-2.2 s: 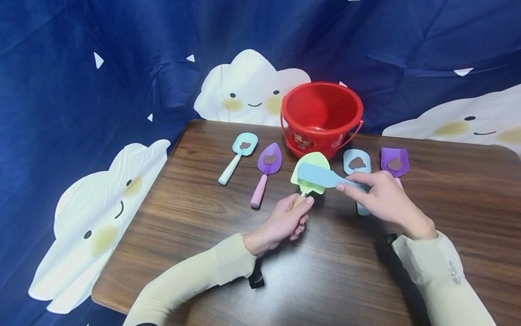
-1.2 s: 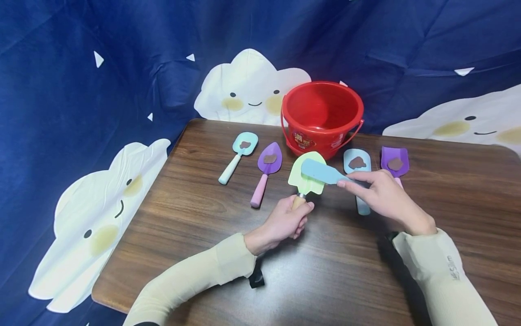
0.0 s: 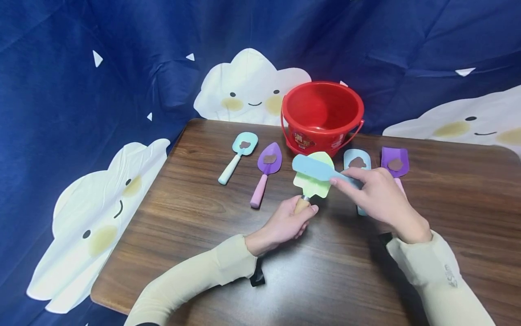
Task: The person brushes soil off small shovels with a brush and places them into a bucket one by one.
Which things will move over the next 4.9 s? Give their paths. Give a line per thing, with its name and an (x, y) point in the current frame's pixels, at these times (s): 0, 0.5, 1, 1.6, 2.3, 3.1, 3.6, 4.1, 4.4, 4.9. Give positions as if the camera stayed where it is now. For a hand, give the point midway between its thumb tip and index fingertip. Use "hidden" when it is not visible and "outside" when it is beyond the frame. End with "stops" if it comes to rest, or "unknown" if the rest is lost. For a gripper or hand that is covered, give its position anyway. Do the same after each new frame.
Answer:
light blue brush: (330, 174) (321, 188) (324, 182) (335, 167) (349, 160) (333, 189) (337, 179) (348, 161) (333, 171) (327, 182)
right hand: (341, 179) (332, 192) (335, 186) (344, 174) (359, 166) (344, 195) (346, 186) (357, 169) (344, 179) (337, 187)

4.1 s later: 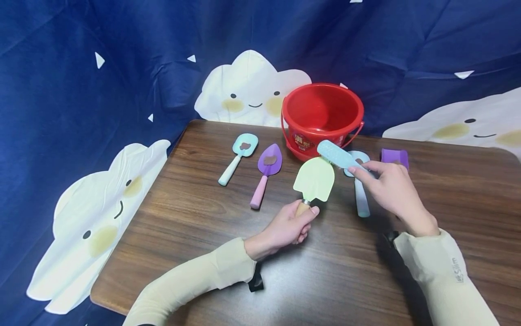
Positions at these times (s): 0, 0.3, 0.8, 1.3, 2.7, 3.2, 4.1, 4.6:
light blue brush: (348, 163) (333, 172) (327, 183) (338, 167) (334, 182) (342, 163) (321, 185) (329, 172)
right hand: (357, 170) (344, 181) (337, 188) (348, 175) (346, 187) (352, 172) (333, 190) (341, 179)

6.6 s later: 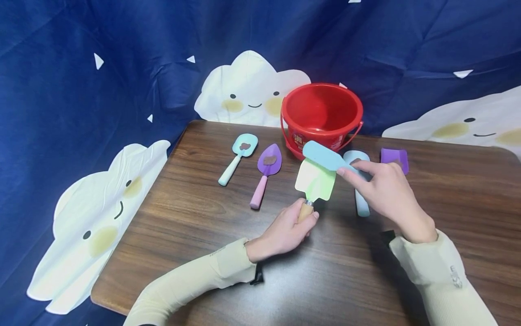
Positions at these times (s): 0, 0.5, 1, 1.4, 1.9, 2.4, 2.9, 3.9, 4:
green shovel with wooden handle: (312, 195) (310, 193) (301, 192) (307, 191) (300, 181) (300, 118) (310, 117) (309, 127) (309, 127)
light blue brush: (337, 163) (335, 168) (331, 186) (338, 174) (353, 168) (348, 170) stops
left hand: (319, 216) (320, 217) (316, 208) (317, 215) (309, 203) (297, 134) (305, 130) (271, 159) (268, 167)
right hand: (348, 171) (349, 178) (344, 194) (350, 184) (364, 176) (361, 180) stops

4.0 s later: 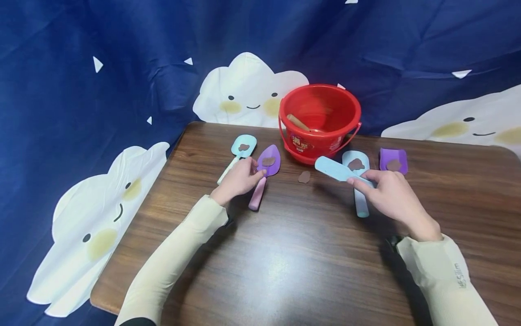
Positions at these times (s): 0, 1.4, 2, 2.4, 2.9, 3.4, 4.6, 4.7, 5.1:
light blue brush: (345, 174) (349, 176) (347, 175) (346, 175) (340, 178) (333, 183) (325, 186) (326, 185) (327, 181)
pointed purple shovel with pink handle: (264, 177) (264, 176) (260, 176) (268, 183) (280, 196) (292, 198) (299, 202) stops
brown soil lump: (269, 162) (269, 162) (265, 159) (272, 165) (285, 175) (292, 176) hidden hidden hidden
left hand: (267, 169) (271, 188) (270, 187) (279, 193) (290, 207) (307, 211) (310, 221) (310, 220) (310, 216)
right hand: (358, 183) (363, 186) (362, 185) (360, 187) (354, 188) (344, 191) (338, 195) (339, 194) (340, 189)

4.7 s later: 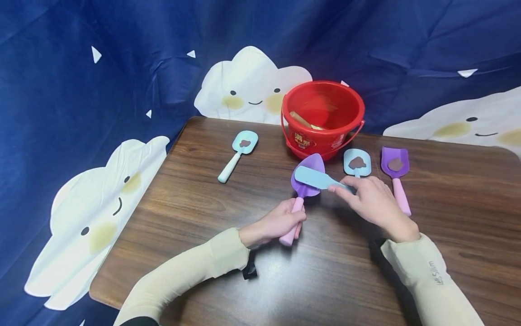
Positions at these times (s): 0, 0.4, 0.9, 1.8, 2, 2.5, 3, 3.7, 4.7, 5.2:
light blue brush: (327, 182) (328, 178) (329, 175) (328, 176) (327, 175) (327, 175) (334, 173) (332, 177) (329, 172) (328, 171)
pointed purple shovel with pink handle: (300, 197) (300, 195) (302, 196) (302, 194) (302, 193) (301, 193) (298, 190) stops
brown soil lump: hidden hidden (306, 176) (303, 174) (304, 174) (303, 173) (301, 168) hidden (298, 164) (299, 165)
left hand: (311, 217) (311, 213) (313, 213) (312, 214) (312, 213) (311, 212) (309, 208) stops

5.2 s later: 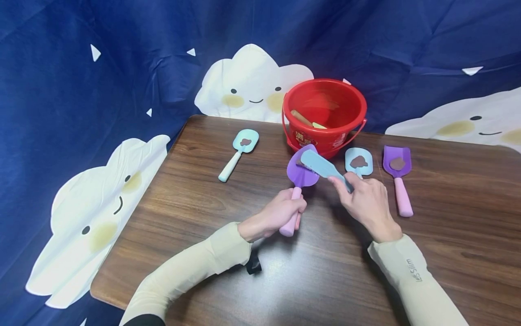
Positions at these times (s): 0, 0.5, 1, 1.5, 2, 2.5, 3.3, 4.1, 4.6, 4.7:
light blue brush: (330, 170) (331, 168) (343, 161) (325, 181) (332, 175) (326, 182) (333, 167) (334, 168) (322, 190) (325, 187)
pointed purple shovel with pink handle: (298, 187) (298, 191) (298, 195) (295, 196) (297, 200) (297, 201) (300, 209) (293, 206) stops
brown soil lump: (300, 164) (304, 163) (304, 177) (301, 182) (305, 179) (305, 183) (307, 191) (309, 169) (315, 169) (315, 169)
left hand: (309, 206) (310, 211) (309, 214) (307, 215) (309, 219) (307, 221) (309, 229) stops
right hand: (345, 183) (347, 182) (359, 180) (341, 192) (348, 189) (342, 193) (349, 184) (351, 183) (339, 201) (339, 198)

